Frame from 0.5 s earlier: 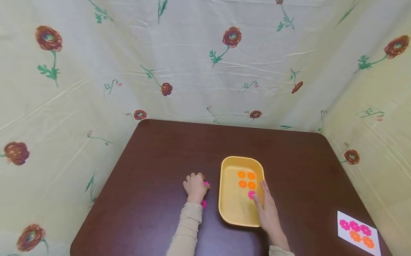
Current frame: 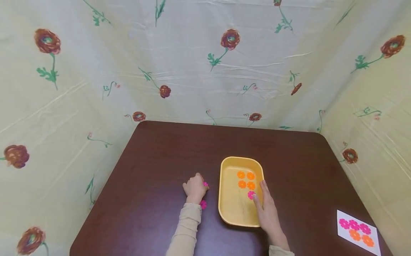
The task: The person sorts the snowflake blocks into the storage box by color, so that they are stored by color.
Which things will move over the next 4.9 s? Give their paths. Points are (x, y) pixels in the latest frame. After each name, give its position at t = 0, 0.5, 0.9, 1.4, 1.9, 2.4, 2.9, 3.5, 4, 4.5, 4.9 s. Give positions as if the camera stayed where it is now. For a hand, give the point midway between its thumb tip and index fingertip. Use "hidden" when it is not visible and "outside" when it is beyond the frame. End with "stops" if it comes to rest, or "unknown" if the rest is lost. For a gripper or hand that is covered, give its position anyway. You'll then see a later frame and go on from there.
pink snowflake block: (205, 185) (207, 175) (214, 169) (231, 169) (241, 179) (244, 193) stops
left hand: (200, 185) (201, 174) (208, 166) (224, 165) (233, 176) (238, 185) (236, 186) (236, 182) (225, 162) (198, 169) (194, 176)

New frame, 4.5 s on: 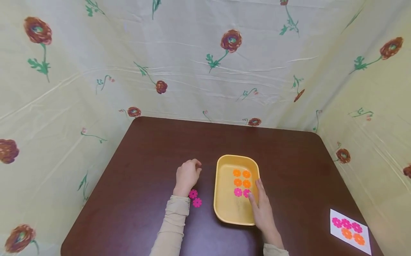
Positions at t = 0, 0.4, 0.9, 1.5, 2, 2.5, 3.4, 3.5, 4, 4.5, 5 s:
pink snowflake block: (193, 194) (193, 194) (193, 194) (193, 193) (194, 194) (197, 186) (240, 182) (243, 185) (246, 200) (247, 203) (249, 205)
left hand: (195, 167) (190, 174) (186, 187) (187, 192) (186, 192) (191, 183) (231, 178) (235, 181) (239, 194) stops

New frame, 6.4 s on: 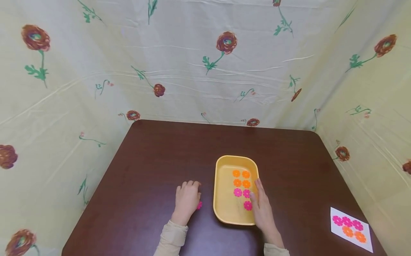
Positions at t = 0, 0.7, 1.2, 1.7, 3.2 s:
pink snowflake block: (199, 205) (199, 203) (197, 202) (200, 189) (237, 202)
left hand: (195, 189) (191, 202) (191, 203) (194, 185) (229, 193)

